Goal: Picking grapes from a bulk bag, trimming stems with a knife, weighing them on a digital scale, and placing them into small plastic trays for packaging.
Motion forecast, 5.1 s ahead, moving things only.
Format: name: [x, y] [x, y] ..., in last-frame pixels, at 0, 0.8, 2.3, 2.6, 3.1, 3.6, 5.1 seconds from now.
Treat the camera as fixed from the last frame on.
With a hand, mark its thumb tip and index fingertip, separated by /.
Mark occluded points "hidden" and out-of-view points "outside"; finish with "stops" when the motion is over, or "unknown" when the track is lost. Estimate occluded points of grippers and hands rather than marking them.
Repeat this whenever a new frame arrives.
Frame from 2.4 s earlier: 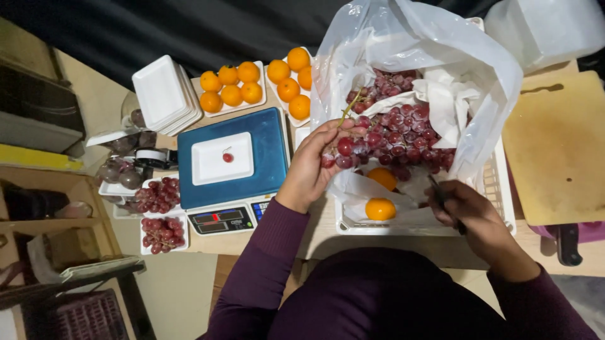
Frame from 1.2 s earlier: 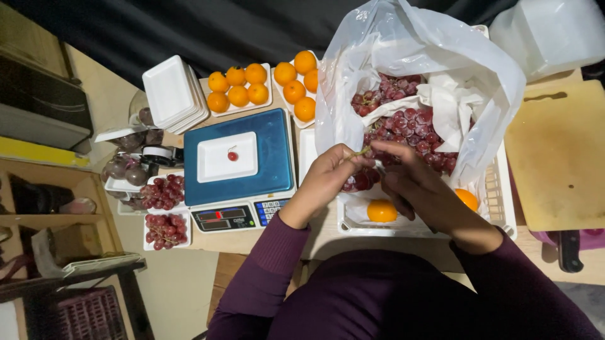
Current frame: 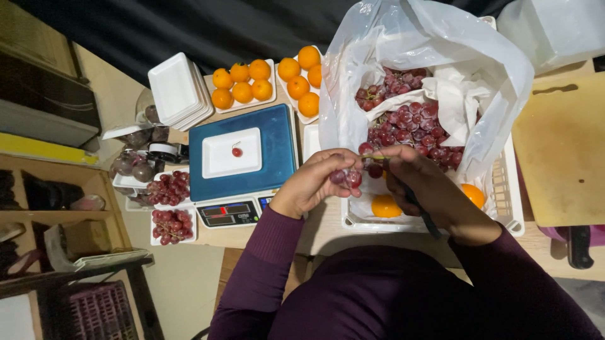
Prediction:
blue utility knife: [416, 203] [404, 191] [427, 170] [420, 165] [437, 163] [425, 170] [416, 158]
sparse long-stemmed red grape bunch: [367, 164] [368, 166] [372, 156] [372, 156] [384, 153] [373, 152] [366, 153]
three-grape sprig: [346, 178] [348, 167] [234, 149] [235, 162] stops
left hand: [350, 159]/[362, 166] [338, 153]/[362, 153] [233, 145]/[238, 148] [277, 138]/[259, 122] [379, 141]/[383, 135] [359, 131]/[365, 137] [359, 160]/[358, 161]
right hand: [394, 160]/[376, 156] [395, 156]/[367, 155] [431, 141]/[413, 130] [422, 133]/[403, 123] [440, 103]/[425, 152] [431, 141]/[400, 130] [372, 159]/[390, 154]

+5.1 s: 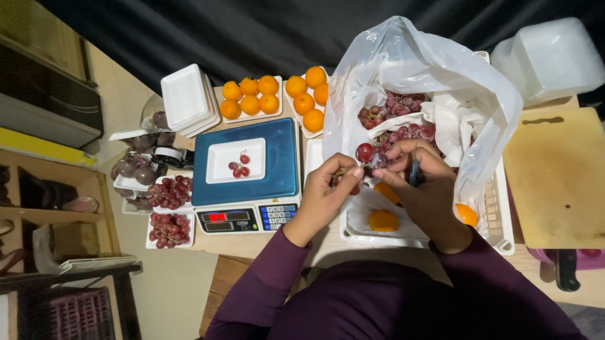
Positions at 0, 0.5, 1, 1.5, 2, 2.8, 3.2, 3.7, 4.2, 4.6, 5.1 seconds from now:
blue utility knife: [414, 172] [413, 172] [419, 175] [409, 183] [406, 175] [384, 176] [392, 181] [521, 167] [494, 201] [484, 238] hidden
sparse long-stemmed red grape bunch: [369, 164] [368, 166] [356, 162] [353, 156] [350, 158] [371, 168] [384, 174] [481, 154] [462, 192] [409, 213] [409, 213]
left hand: [361, 171]/[360, 172] [359, 167]/[363, 174] [339, 157]/[348, 165] [338, 159]/[345, 153] [348, 173]/[346, 148] [369, 192]/[369, 182] [373, 190]/[374, 192] [230, 147]/[230, 150] [316, 156]/[324, 149] [354, 191]/[355, 185] [378, 175]/[377, 177]
right hand: [373, 171]/[390, 168] [377, 166]/[388, 157] [419, 154]/[405, 142] [411, 164]/[390, 161] [379, 185]/[383, 165] [373, 176]/[376, 179] [382, 179]/[384, 188] [509, 167]/[507, 164] [482, 195]/[472, 197] [464, 248]/[460, 238] [436, 277]/[434, 261]

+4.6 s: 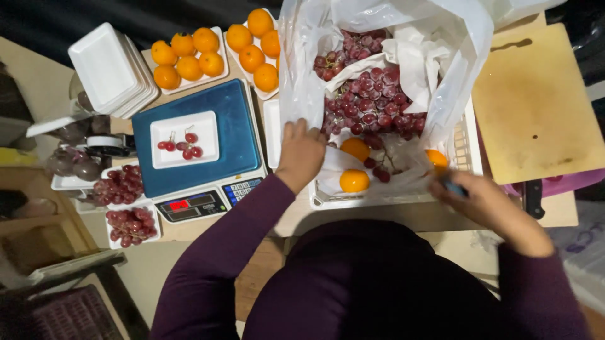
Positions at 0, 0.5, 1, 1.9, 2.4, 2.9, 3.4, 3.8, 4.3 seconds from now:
blue utility knife: [452, 186] hidden hidden hidden hidden hidden hidden hidden [420, 208]
left hand: [317, 154]/[317, 147] [342, 132]/[341, 133] [338, 134]/[333, 132] [312, 143]/[309, 117] [310, 141]/[309, 119] stops
right hand: [433, 198]/[429, 188] [410, 225]/[407, 209] [406, 211]/[407, 194] [334, 133]/[327, 127] [320, 135]/[320, 121] [328, 135]/[321, 131] [323, 136]/[324, 124] [322, 124]/[323, 124] [361, 96]/[355, 83]

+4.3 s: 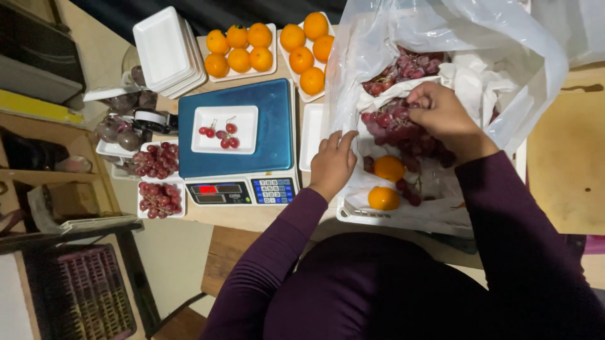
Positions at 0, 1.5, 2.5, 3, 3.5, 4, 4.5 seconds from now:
blue utility knife: [454, 241] hidden hidden [435, 238] [441, 200] [438, 196] [440, 212]
large red grape bunch: [392, 127] [399, 128] [399, 149] [387, 164] [384, 168] [386, 170] [398, 169]
left hand: [350, 150]/[355, 132] [355, 135]/[367, 140] [396, 142]/[399, 150] [383, 161]/[388, 165] [379, 159]/[370, 172] [377, 163]/[372, 160] [392, 151]/[410, 138]
right hand: [412, 116]/[408, 101] [470, 101]/[474, 82] [468, 245]/[460, 242] [438, 257]/[433, 229] [444, 207]/[429, 195] [448, 177]/[437, 172] [455, 190]/[441, 186]

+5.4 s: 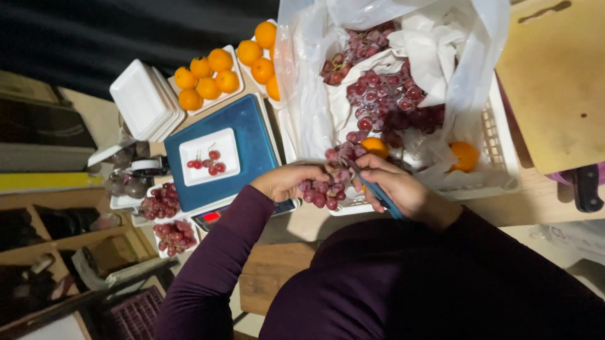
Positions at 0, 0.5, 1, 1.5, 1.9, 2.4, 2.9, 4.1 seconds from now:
blue utility knife: [375, 191] [367, 201] [356, 196] [336, 185] [330, 182] [370, 175] [342, 110] [310, 118]
small red grape cluster: [321, 192] [322, 194] [323, 198] [320, 198] [321, 198] [292, 174] [267, 142] [256, 150]
left hand: [329, 177]/[335, 175] [329, 175]/[336, 175] [331, 185]/[333, 183] [325, 184]/[325, 186] [324, 184]/[323, 187] [284, 155]/[295, 155] [243, 136]/[260, 128] [221, 152]/[262, 131]
right hand: [364, 172]/[354, 167] [357, 185]/[343, 178] [344, 180]/[328, 173] [340, 180]/[326, 176] [337, 179]/[326, 177] [354, 145]/[339, 143] [310, 137]/[302, 102] [277, 136]/[275, 130]

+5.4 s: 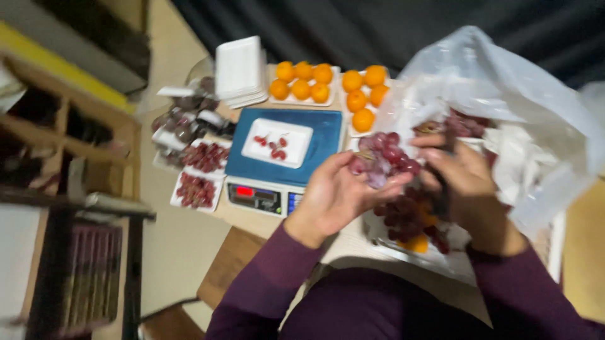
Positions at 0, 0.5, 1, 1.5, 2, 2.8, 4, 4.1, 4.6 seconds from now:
blue utility knife: [442, 179] [540, 257] [552, 279] hidden hidden hidden [545, 260] [547, 262] [554, 285]
small red grape cluster: [383, 159] [265, 129] [276, 134] [274, 133] [272, 133] [268, 140] stops
left hand: [352, 146]/[375, 157] [271, 118]/[273, 121] [279, 153]/[274, 121] [284, 139]/[274, 125] [270, 151]/[278, 138] [261, 152]/[266, 155] [300, 147]/[298, 136] [337, 153]/[340, 148] [387, 211]/[386, 207]
right hand: [428, 154]/[416, 144] [541, 216]/[532, 202] [564, 240]/[552, 225] [570, 230]/[553, 213] [568, 240]/[556, 227] [545, 238]/[536, 224] [533, 240]/[534, 234] [533, 242]/[533, 235] [544, 261]/[546, 255]

